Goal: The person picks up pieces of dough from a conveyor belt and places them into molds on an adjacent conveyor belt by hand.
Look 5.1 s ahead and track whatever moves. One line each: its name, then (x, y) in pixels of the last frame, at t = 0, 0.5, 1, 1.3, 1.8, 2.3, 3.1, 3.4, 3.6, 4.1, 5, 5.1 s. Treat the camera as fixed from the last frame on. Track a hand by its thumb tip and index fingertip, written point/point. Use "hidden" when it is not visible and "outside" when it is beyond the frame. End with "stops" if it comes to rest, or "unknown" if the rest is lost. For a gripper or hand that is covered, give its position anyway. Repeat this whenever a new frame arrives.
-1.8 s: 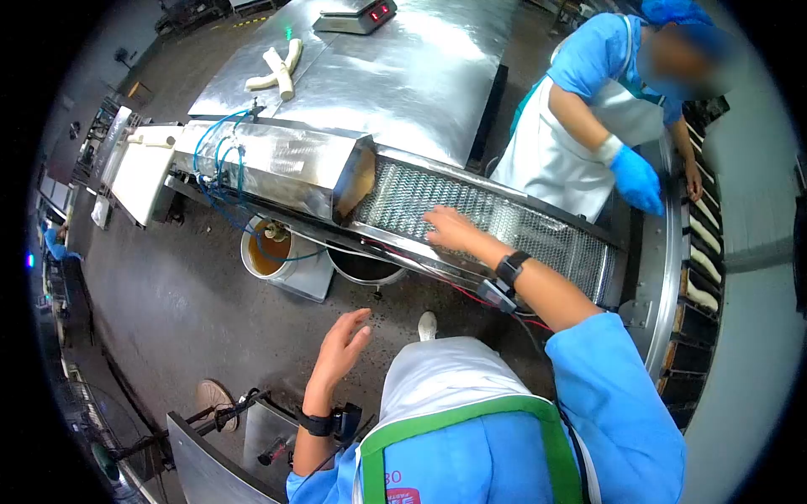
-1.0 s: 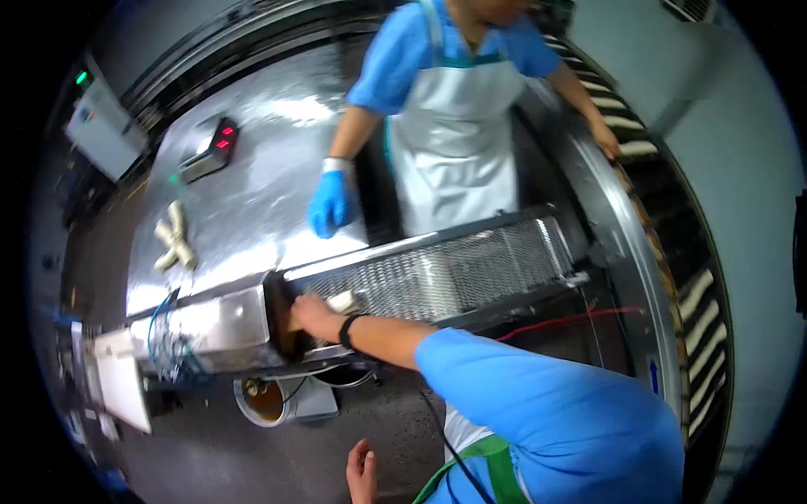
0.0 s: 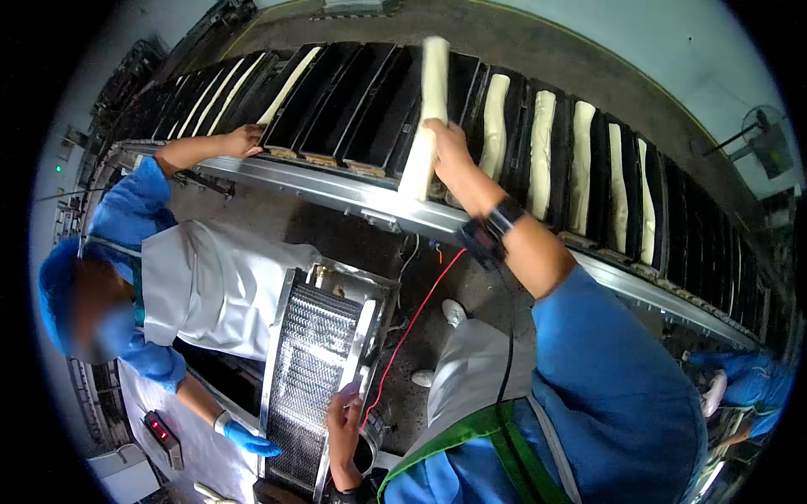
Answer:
long pale dough log: (429, 120) (438, 117) (447, 156) stops
left hand: (357, 401)/(353, 389) (358, 390)/(352, 376) (329, 446)/(321, 437) (324, 473)/(319, 467) (323, 469)/(315, 467) (316, 466)/(303, 471) (306, 472)/(298, 478) (302, 471)/(297, 479) (302, 470)/(297, 479) (312, 468)/(306, 475) (310, 467)/(305, 474) (305, 469)/(301, 476)
right hand: (424, 119)/(423, 122) (418, 168)/(429, 136) (430, 189)/(438, 180) (437, 185)/(450, 181) (446, 190)/(459, 181) (463, 187)/(482, 184) (463, 197)/(484, 192) (463, 196)/(481, 187) (458, 199)/(479, 193) (447, 199)/(470, 196) (441, 191)/(459, 184) (440, 191)/(458, 185)

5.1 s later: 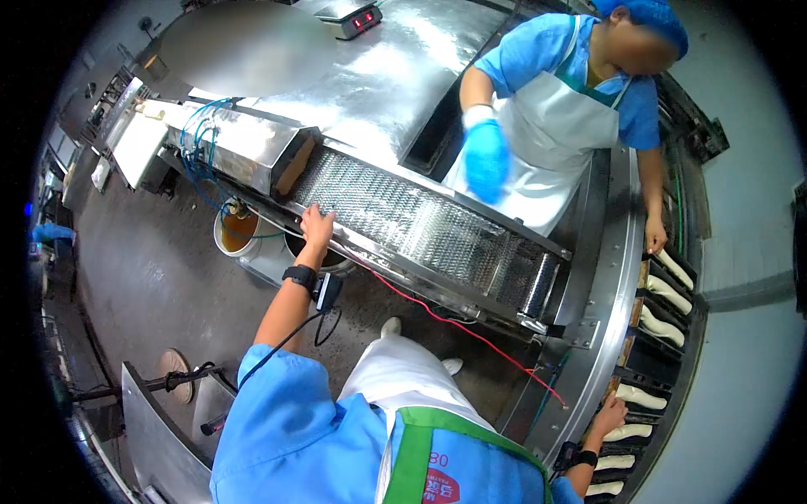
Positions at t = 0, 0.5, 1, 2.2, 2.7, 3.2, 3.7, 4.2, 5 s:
long pale dough log: hidden hidden (316, 178) (693, 350) (673, 352) (686, 330) stops
black multi-slot mold tray: (659, 328) (659, 328) (659, 328) (659, 328) (659, 328) (659, 328) (712, 335) (701, 299) (701, 299)
left hand: (333, 215)/(317, 202) (329, 196)/(308, 190) (321, 187)/(306, 177) (670, 343)/(676, 332) (640, 347)/(641, 345) (661, 323)/(650, 303) (657, 345)/(640, 341) (498, 414)/(494, 381) (220, 286)/(236, 274)
right hand: (614, 393)/(612, 403) (617, 385)/(614, 398) (615, 380)/(616, 391) (624, 381)/(626, 385) (613, 395)/(622, 393) (694, 359)/(685, 353) (702, 384)/(691, 375) (611, 436)/(605, 427) (351, 395)/(366, 385)

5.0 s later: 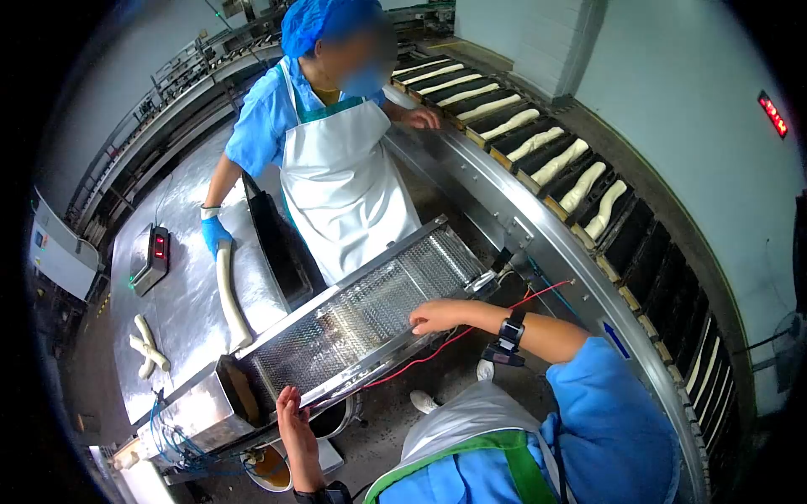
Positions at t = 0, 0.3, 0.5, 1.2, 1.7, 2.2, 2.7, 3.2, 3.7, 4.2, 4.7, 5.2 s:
long pale dough log: hidden hidden hidden (297, 369) (297, 369) (297, 367) (331, 321) (602, 121) (585, 178) (561, 170) stops
left hand: (289, 401)/(287, 388) (297, 392)/(295, 380) (309, 384)/(308, 371) (371, 364)/(364, 352) (358, 381)/(354, 375) (263, 396)/(255, 387) (297, 322)/(294, 314) (608, 127)/(597, 141) (567, 195)/(573, 179) (578, 190)/(559, 191) (611, 276)/(605, 259) (497, 395)/(488, 381)
right hand: (416, 335)/(414, 326) (426, 331)/(427, 322) (430, 331)/(429, 322) (536, 169)/(539, 131) (503, 283)/(493, 266) (499, 293)/(494, 278) (558, 302)/(556, 293) (647, 298)/(643, 288) (664, 291)/(661, 280) (639, 295)/(638, 277) (631, 281)/(630, 276) (615, 282)/(614, 273)

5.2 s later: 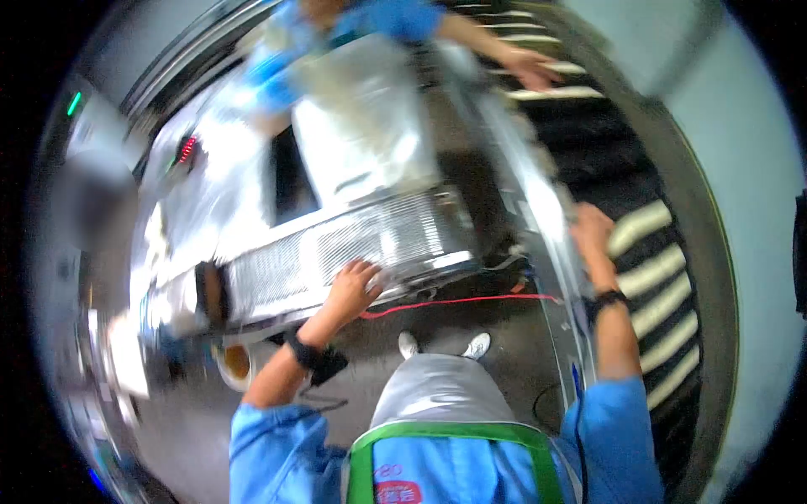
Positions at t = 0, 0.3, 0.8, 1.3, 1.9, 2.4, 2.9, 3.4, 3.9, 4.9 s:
long pale dough log: hidden hidden (231, 288) (238, 287) (529, 113) (634, 204) (622, 189) stops
black multi-slot mold tray: (574, 126) (574, 126) (574, 126) (574, 126) (574, 126) (574, 126) (574, 126) (574, 126) (587, 130) (546, 90)
left hand: (382, 286)/(380, 270) (316, 286)/(307, 274) (240, 294)/(237, 302) (220, 293)/(223, 288) (507, 127)/(517, 105) (595, 215)/(603, 209) (578, 226)/(579, 223) (585, 242)/(592, 234) (574, 230)/(577, 218) (275, 369)/(279, 359)
right hand: (577, 223)/(579, 213) (571, 230)/(576, 217) (580, 246)/(589, 237) (579, 260)/(588, 253) (578, 260)/(585, 250) (578, 257)/(584, 242) (582, 249)/(587, 235) (640, 214)/(641, 211) (638, 196)/(645, 184) (432, 323)/(444, 304)

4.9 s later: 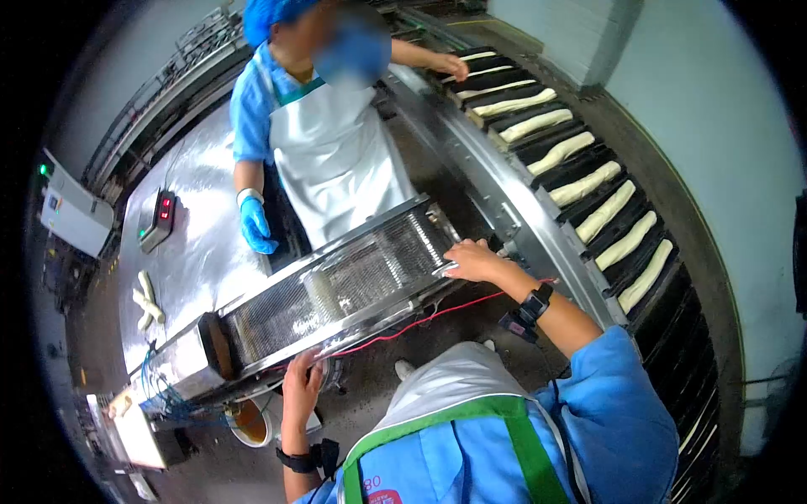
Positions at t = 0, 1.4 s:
left hand: (315, 364)/(315, 355) (276, 467)/(274, 456)
right hand: (448, 275)/(451, 260) (240, 372)/(234, 361)

